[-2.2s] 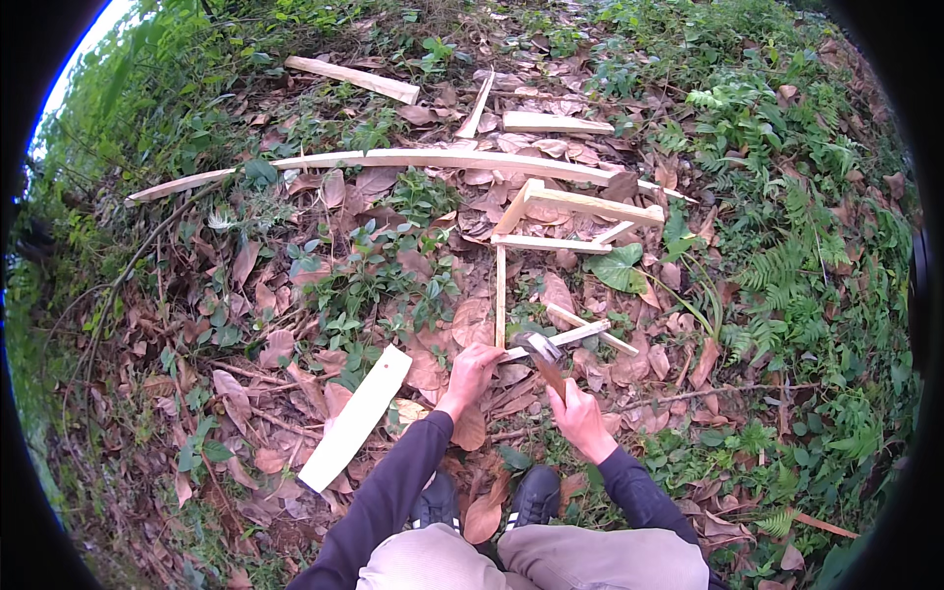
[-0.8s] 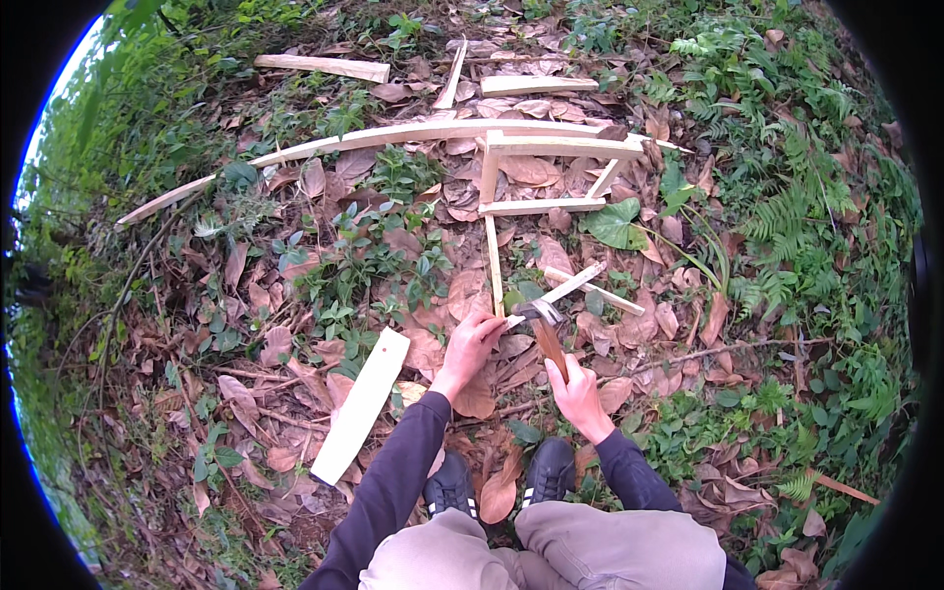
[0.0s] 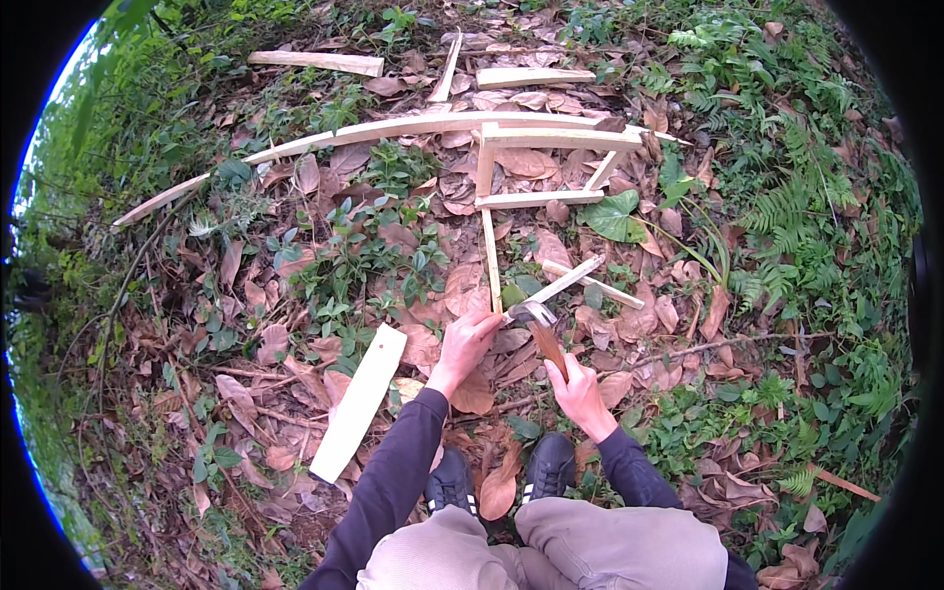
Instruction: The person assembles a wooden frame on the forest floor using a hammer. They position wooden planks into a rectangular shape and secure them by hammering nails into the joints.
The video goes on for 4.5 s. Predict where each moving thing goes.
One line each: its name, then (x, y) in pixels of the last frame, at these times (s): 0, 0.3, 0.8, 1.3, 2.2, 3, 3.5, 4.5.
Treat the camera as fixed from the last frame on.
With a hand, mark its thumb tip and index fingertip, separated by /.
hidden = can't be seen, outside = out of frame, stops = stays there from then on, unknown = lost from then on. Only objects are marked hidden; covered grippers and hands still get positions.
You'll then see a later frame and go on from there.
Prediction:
claw hammer with wooden handle: (546, 341) (544, 347) (542, 348) (542, 346) (547, 349) (554, 354) (549, 321) (521, 297)
short narrow wooden slat: (555, 289) (555, 289) (555, 290) (554, 288) (555, 288) (555, 287) (547, 284) (557, 313)
right hand: (550, 366)/(560, 362) (549, 369)/(559, 363) (548, 370)/(559, 362) (547, 369)/(561, 362) (547, 369)/(561, 356) (554, 377)/(566, 370) (543, 343)/(557, 334) (523, 322)/(535, 310)

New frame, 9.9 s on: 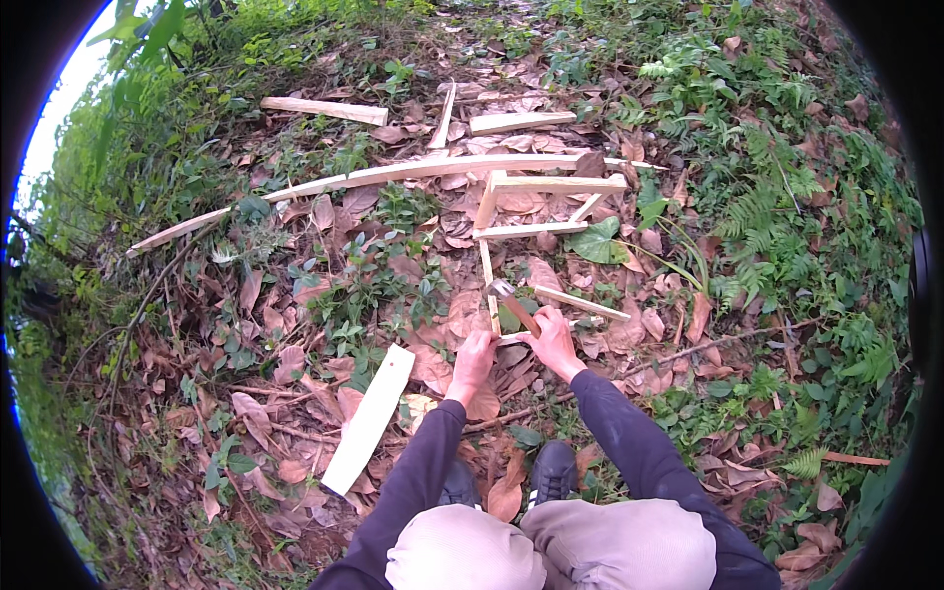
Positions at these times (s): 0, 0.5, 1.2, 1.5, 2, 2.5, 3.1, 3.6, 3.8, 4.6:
claw hammer with wooden handle: (521, 313) (527, 338) (536, 345) (540, 328) (536, 334) (539, 330) (575, 303) (640, 267) (641, 287) (536, 370)
right hand: (519, 336)/(534, 325) (533, 350)/(542, 343) (537, 356)/(552, 351) (538, 340)/(547, 334) (539, 348)/(547, 337) (541, 346)/(549, 335) (575, 322)/(579, 309) (630, 285)/(644, 293) (630, 313)/(635, 323) (523, 390)/(530, 412)

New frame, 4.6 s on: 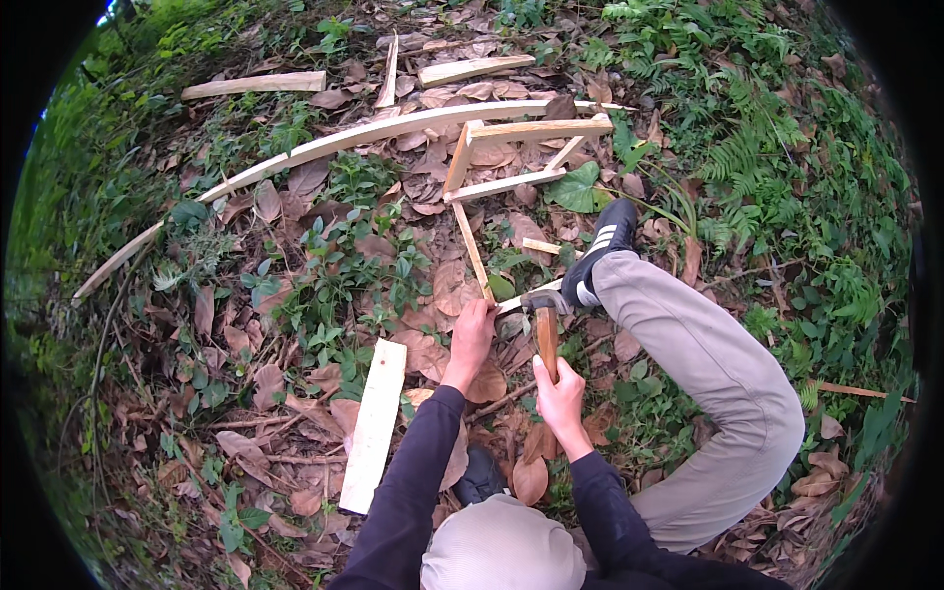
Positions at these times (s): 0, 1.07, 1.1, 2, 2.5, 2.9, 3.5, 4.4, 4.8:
claw hammer with wooden handle: (546, 336) (521, 277) (521, 276) (520, 277) (517, 277) (516, 275) (552, 310) (543, 327) (539, 332)
left hand: (497, 311)/(491, 308) (479, 302)/(477, 296) (479, 303)/(477, 297) (485, 298)/(483, 300) (495, 302)/(492, 298) (498, 306)/(495, 300) stops
right hand: (537, 361)/(546, 382) (507, 302)/(523, 300) (507, 302)/(523, 301) (507, 306)/(523, 301) (506, 306)/(523, 300) (507, 303)/(524, 299) (542, 329)/(550, 336) (538, 349)/(551, 355) (538, 351)/(548, 355)

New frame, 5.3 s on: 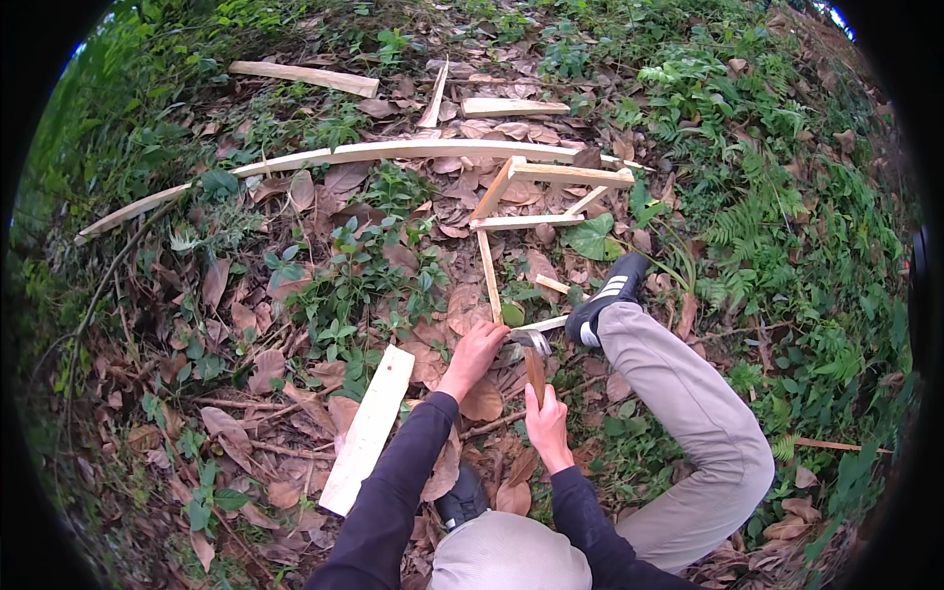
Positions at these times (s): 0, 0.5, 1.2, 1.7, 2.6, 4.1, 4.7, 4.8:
claw hammer with wooden handle: (535, 370) (537, 363) (543, 365) (554, 360) (537, 358) (549, 358) (556, 350) (564, 351)
right hand: (531, 387)/(537, 394) (534, 381)/(540, 390) (535, 382)/(543, 388) (543, 376)/(552, 384) (534, 375)/(543, 383) (544, 375)/(552, 381) (549, 366)/(554, 376) (555, 368)/(557, 379)

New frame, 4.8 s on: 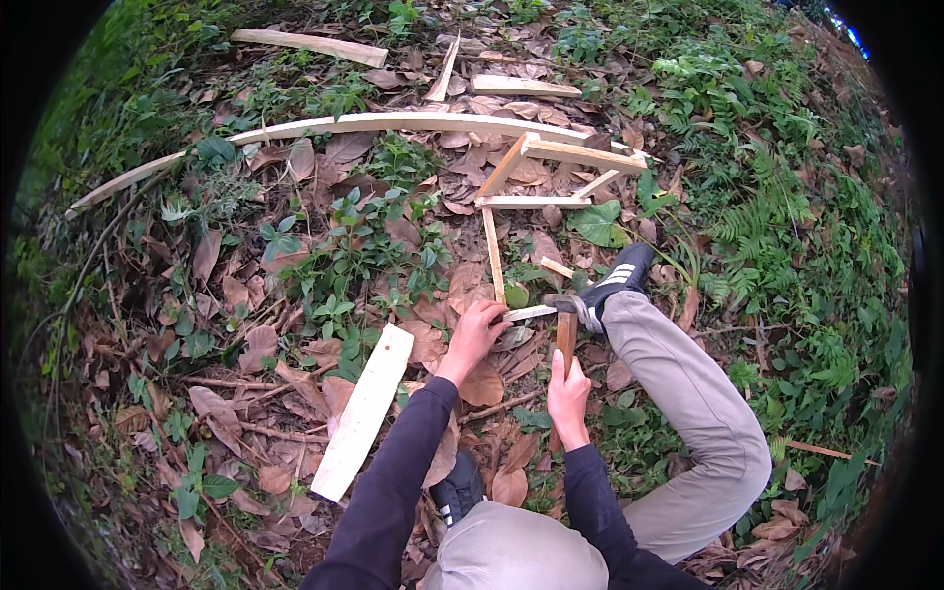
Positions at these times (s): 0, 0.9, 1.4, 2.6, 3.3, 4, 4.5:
claw hammer with wooden handle: (566, 336) (544, 345) (556, 336) (541, 341) (546, 343) (547, 342) (540, 337)
right hand: (558, 353)/(558, 365) (542, 360)/(550, 370) (550, 352)/(554, 361) (543, 354)/(549, 361) (542, 361)/(544, 367) (542, 359)/(548, 366) (536, 351)/(547, 360)

